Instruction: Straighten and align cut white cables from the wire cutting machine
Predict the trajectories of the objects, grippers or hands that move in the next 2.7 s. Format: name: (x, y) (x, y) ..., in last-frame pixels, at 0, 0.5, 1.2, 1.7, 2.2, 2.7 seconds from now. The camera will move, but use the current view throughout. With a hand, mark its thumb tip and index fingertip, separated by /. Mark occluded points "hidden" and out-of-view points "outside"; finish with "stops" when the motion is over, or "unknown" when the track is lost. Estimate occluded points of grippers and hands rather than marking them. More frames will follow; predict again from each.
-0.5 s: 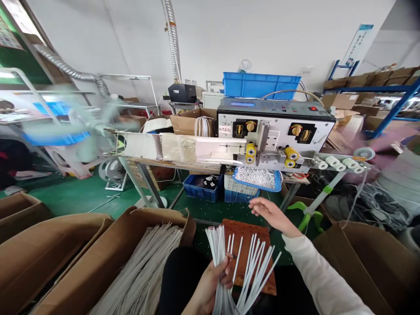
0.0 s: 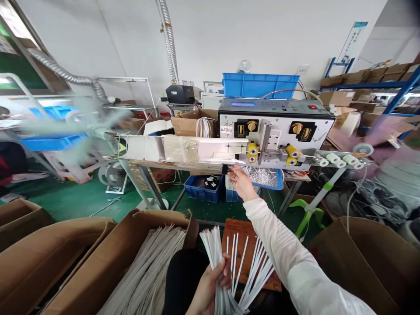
bundle of white cables: (219, 278) (219, 276) (216, 281) (224, 280) (229, 284) (232, 286)
few cut white cables: (222, 160) (222, 160) (224, 166) (231, 279) hidden hidden
left hand: (225, 259)/(229, 258) (224, 257)/(229, 257) (221, 255)/(225, 253) (228, 252)/(231, 258) (231, 257)/(237, 253) (235, 260)/(241, 254)
right hand: (234, 168)/(234, 166) (233, 162)/(234, 161) (237, 170)/(230, 169) (220, 247)/(222, 259) (224, 232)/(219, 223) (228, 237)/(223, 216)

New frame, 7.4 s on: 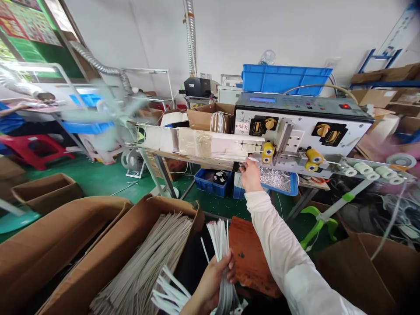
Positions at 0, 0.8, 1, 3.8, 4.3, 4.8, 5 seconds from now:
bundle of white cables: (224, 270) (224, 264) (233, 275) hidden hidden (238, 265) (233, 265)
few cut white cables: (233, 157) (239, 260) (244, 266) hidden hidden hidden hidden
left hand: (232, 252)/(232, 258) (232, 237)/(233, 247) (241, 244)/(246, 248) unknown
right hand: (247, 159)/(248, 157) (235, 241)/(231, 254) (239, 228)/(234, 235) (254, 245)/(254, 251) (254, 246)/(254, 252) (248, 227)/(246, 227) (250, 201)/(246, 197)

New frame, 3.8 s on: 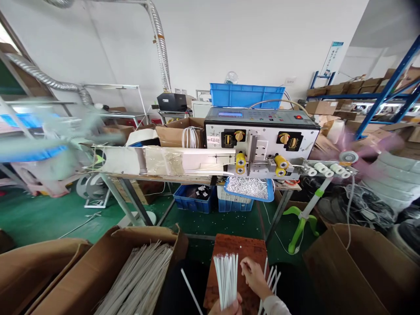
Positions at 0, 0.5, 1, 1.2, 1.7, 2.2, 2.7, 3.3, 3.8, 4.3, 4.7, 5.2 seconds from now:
bundle of white cables: hidden hidden (222, 292) (216, 295) (210, 293) (207, 294) (207, 297) (203, 306) (205, 311) (212, 313) (213, 309) (201, 310)
few cut white cables: hidden hidden hidden (210, 173) (210, 173) (210, 173) (208, 172) (209, 175) (215, 304) hidden hidden hidden
right hand: (241, 262)/(242, 269) (242, 263)/(242, 270) (231, 243)/(229, 244) (228, 215)/(225, 212) (224, 181)/(224, 177) (220, 177)/(221, 175) (220, 173)/(221, 173) (225, 172)/(220, 171) (209, 279)/(207, 296) (211, 251)/(205, 237) (212, 255)/(207, 237) (230, 174)/(227, 173)

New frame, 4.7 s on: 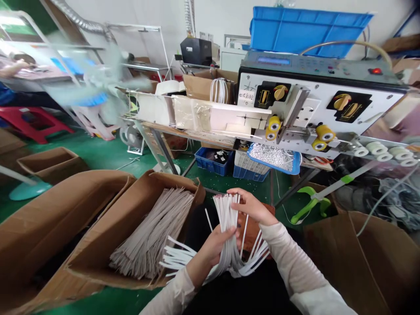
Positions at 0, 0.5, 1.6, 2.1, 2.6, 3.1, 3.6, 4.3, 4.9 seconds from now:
bundle of white cables: (229, 241) (220, 239) (240, 207) (266, 147) (276, 152) (251, 151) (236, 178) (212, 179) (206, 186)
left hand: (235, 227)/(239, 224) (229, 222)/(231, 219) (259, 176)/(254, 174) (284, 109)/(286, 113) (291, 116)/(299, 119) (263, 140)/(264, 143) (244, 161)/(239, 162) (225, 168)/(222, 172) (215, 175)/(213, 177)
right hand: (231, 205)/(227, 191) (259, 138)/(256, 136) (252, 205)/(244, 179) (237, 199)/(240, 184) (247, 212)/(247, 209) (251, 211)/(252, 207) unknown

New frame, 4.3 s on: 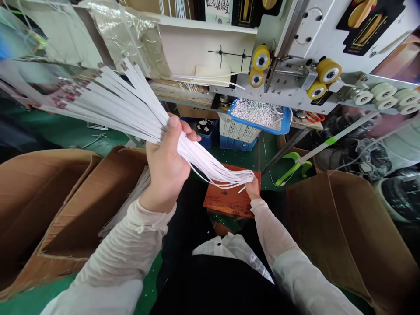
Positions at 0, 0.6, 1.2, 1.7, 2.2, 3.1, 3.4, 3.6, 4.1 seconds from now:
bundle of white cables: (182, 145) (175, 154) (170, 166) (207, 222) (196, 218) (249, 102) (256, 108) (242, 100) (188, 130)
left hand: (179, 114)/(179, 124) (167, 130)/(169, 135) (158, 140)/(158, 147) unknown
right hand: (244, 179)/(243, 173) (247, 177)/(246, 174) (247, 180)/(244, 178) (259, 191)/(260, 196) (252, 183)/(251, 191) (212, 174)/(214, 172) (231, 174)/(231, 174) (244, 171)/(242, 174) (248, 173)/(245, 176)

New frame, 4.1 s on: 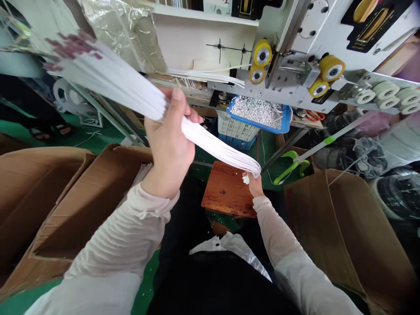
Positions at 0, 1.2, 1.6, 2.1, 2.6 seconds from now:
bundle of white cables: (186, 128) (167, 165) (156, 177) (194, 233) (202, 233)
left hand: (181, 86)/(177, 100) (149, 136)/(150, 145) (100, 161)/(101, 174) unknown
right hand: (247, 172)/(244, 175) (247, 178)/(246, 174) (244, 176)/(241, 181) (257, 195)/(256, 201) (252, 186)/(248, 177)

